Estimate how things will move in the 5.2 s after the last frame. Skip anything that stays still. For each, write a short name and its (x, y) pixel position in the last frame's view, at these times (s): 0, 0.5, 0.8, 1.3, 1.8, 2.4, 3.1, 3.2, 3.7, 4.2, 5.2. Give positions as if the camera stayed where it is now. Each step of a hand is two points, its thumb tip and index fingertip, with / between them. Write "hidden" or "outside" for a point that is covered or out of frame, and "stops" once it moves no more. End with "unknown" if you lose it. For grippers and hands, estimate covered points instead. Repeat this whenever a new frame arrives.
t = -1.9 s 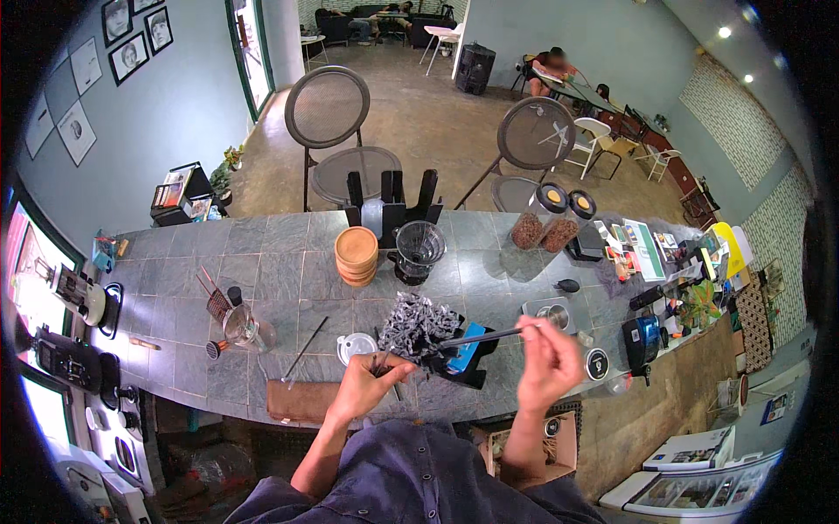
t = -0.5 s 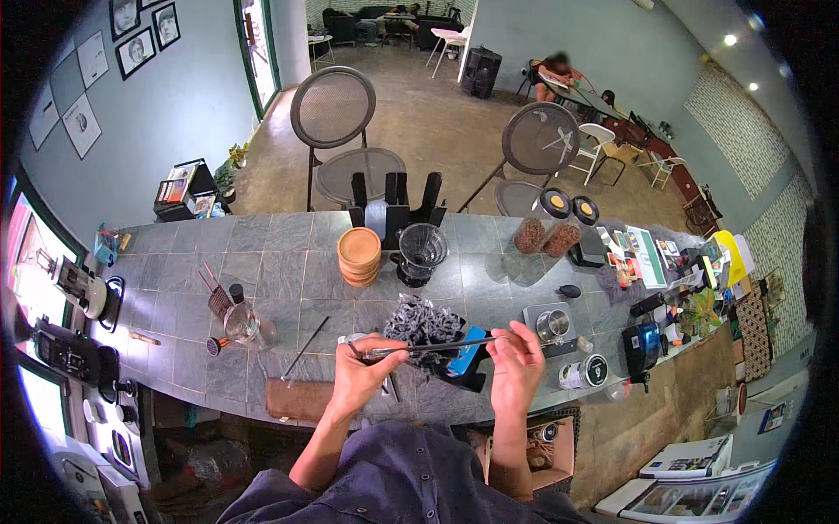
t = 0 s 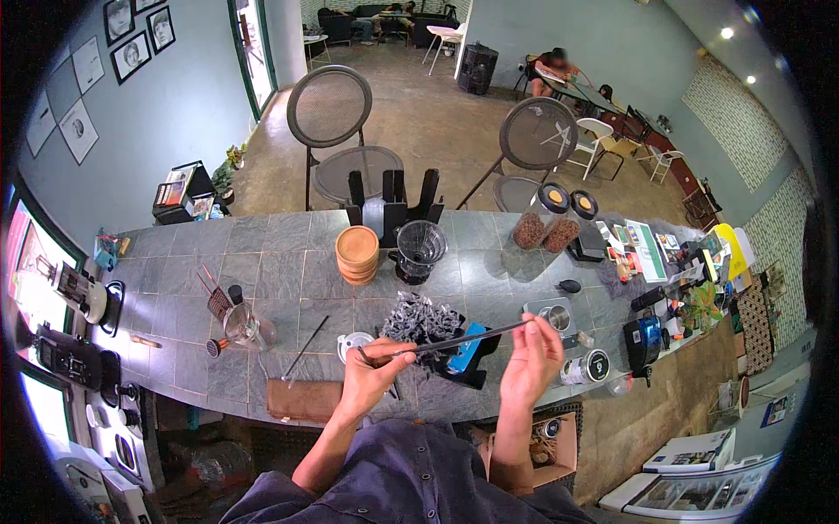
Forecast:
wrapped black straw: (461, 341) (438, 342) (433, 347) hidden hidden hidden hidden hidden hidden hidden hidden
wrapped black straw: (371, 363) (366, 368) (380, 374) (444, 359) (404, 355) (449, 378) (433, 349) (431, 349) hidden hidden hidden
left hand: (412, 356)/(413, 347) (385, 339)/(393, 343) (410, 360)/(417, 366) (428, 385)/(433, 390) (382, 342)/(386, 337) (435, 394)/(438, 382) (412, 377)/(409, 370) (409, 375)/(406, 368) (382, 363)/(370, 332) (384, 345)/(384, 309) (460, 447)/(451, 401)
right hand: (532, 328)/(540, 317) (471, 338)/(473, 330) (438, 355)/(442, 343) (476, 345)/(485, 321) (441, 394)/(438, 371) (474, 363)/(485, 341) (444, 348)/(446, 345) (436, 356)/(440, 351) (413, 382)/(443, 342) (401, 360)/(470, 313) (470, 442)/(470, 398)

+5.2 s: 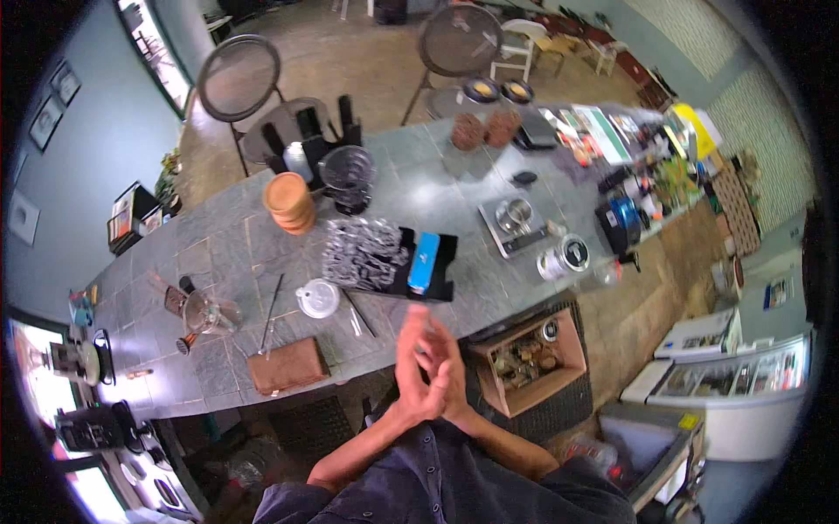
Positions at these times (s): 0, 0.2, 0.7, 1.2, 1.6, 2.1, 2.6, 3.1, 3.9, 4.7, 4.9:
bunch of wrapped black straws: hidden hidden hidden hidden hidden (514, 364) (526, 374) (566, 362) (478, 398) (450, 310) (488, 258)
left hand: (440, 373)/(416, 324) (497, 393)/(500, 353) (496, 385)/(502, 391) (486, 423)/(486, 424) (490, 420)/(488, 421) (489, 419)/(487, 419) (492, 423)/(490, 421) (506, 417)/(503, 414) (441, 367)/(439, 343) (384, 327)/(365, 282) (387, 321)/(358, 274)
right hand: (449, 364)/(441, 317) (465, 380)/(471, 357) (512, 372)/(518, 362) (500, 345)/(506, 331) (502, 349)/(501, 340) (509, 363)/(505, 357) (525, 385)/(523, 372) (548, 361)/(545, 363) (465, 414)/(471, 411) (452, 326)/(455, 315) (469, 253)/(476, 252)

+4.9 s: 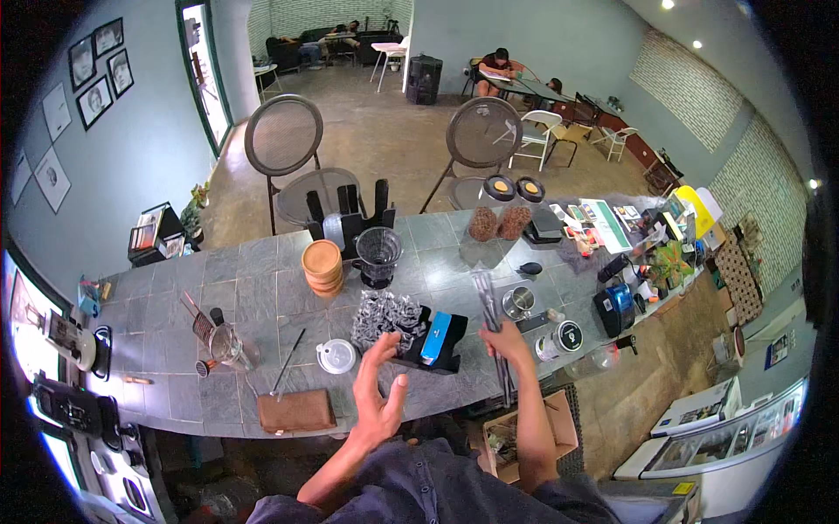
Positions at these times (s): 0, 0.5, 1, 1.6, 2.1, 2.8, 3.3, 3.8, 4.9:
bunch of wrapped black straws: (497, 338) (471, 319) (484, 306) stops
wrapped black straw: hidden hidden (492, 318) (488, 315) (437, 337) (416, 355) hidden hidden hidden
left hand: (410, 376)/(391, 336) (431, 371)/(400, 338) (463, 363)/(451, 344) (460, 370)/(461, 370) (404, 355)/(352, 343) (409, 362)/(345, 342) (404, 350)/(339, 333) stops
right hand: (479, 334)/(486, 334) (472, 317)/(481, 319) (492, 312)/(490, 311) (504, 289)/(500, 286) (452, 336)/(454, 325) (425, 353)/(425, 345) (472, 309)/(480, 309) (476, 309)/(476, 301) (457, 314)/(458, 310)

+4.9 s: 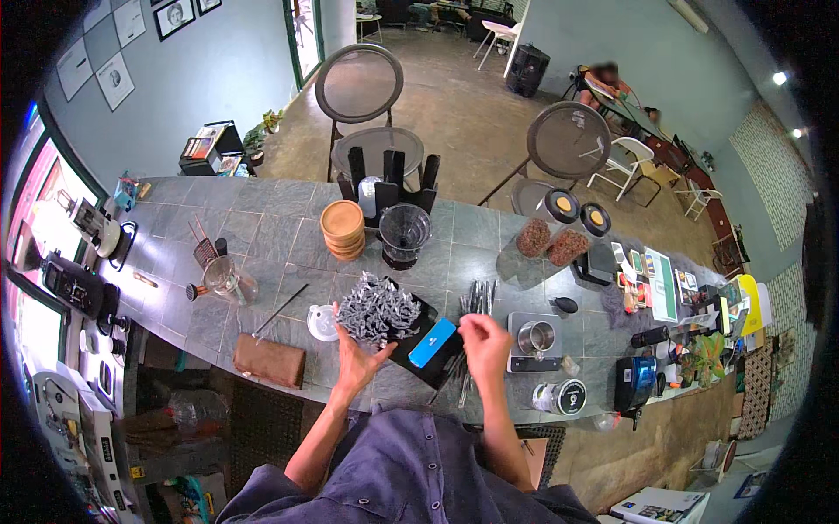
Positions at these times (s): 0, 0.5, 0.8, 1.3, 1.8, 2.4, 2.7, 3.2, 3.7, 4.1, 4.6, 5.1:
wrapped black straw: hidden (486, 324) (498, 314) (476, 318) (432, 328) (432, 332) (456, 337) (408, 340) (402, 341) (395, 348) hidden hidden
left hand: (394, 346)/(334, 304) (394, 345)/(351, 308) (392, 346)/(340, 306) stops
right hand: (462, 325)/(465, 321) (478, 325)/(483, 325) (492, 316)/(498, 315) (472, 324)/(474, 316) (427, 338)/(427, 327) (434, 342)/(434, 328) (445, 343)/(445, 332) (408, 343)/(411, 334) (403, 345)/(409, 339) (397, 357)/(404, 339) (360, 371)/(351, 330) (393, 355)/(431, 310)

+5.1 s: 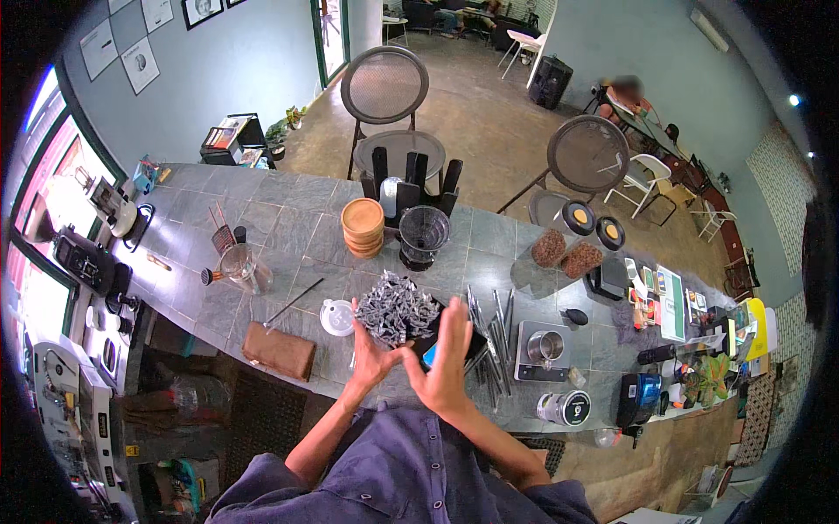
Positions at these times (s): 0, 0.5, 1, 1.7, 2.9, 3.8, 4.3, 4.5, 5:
wrapped black straw: hidden hidden (506, 329) (482, 330) (438, 342) hidden hidden hidden hidden
wrapped black straw: hidden hidden hidden hidden hidden (518, 320) (434, 341) (414, 341) hidden
right hand: (403, 353)/(444, 310) (436, 357)/(442, 327) (500, 335)/(506, 336) (496, 351)/(490, 341) (448, 347)/(450, 344) (521, 317)/(522, 309) (430, 347)/(431, 341) (413, 349)/(415, 343) (499, 330)/(505, 325)

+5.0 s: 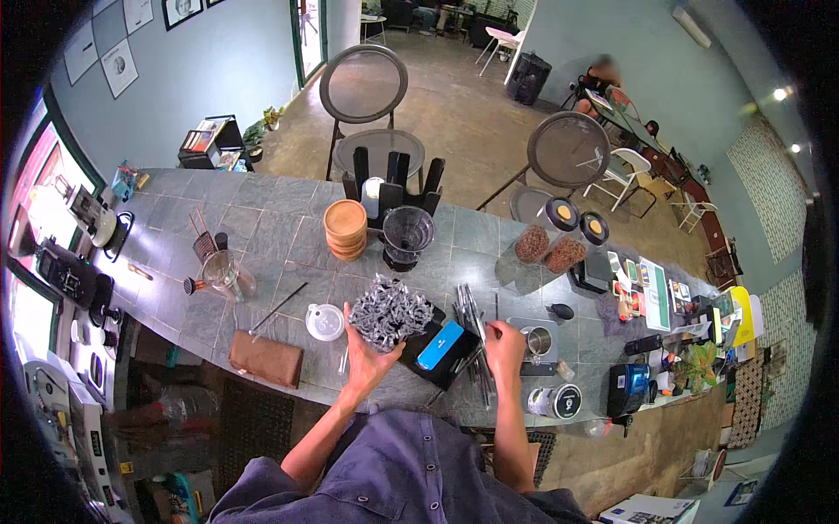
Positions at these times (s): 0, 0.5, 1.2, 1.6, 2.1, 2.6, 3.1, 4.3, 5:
wrapped black straw: (481, 329) (511, 325) (468, 329) (456, 349) (419, 329) (404, 338) (404, 339) hidden hidden
wrapped black straw: hidden hidden hidden hidden hidden hidden hidden (490, 317) (442, 339)
right hand: (486, 328)/(491, 323) (510, 319)/(515, 320) (490, 312)/(520, 284) (476, 318)/(481, 300) (413, 341)/(419, 338) (404, 346)/(410, 342) (402, 344)/(408, 338) (490, 325)/(491, 320) (450, 345)/(444, 338)

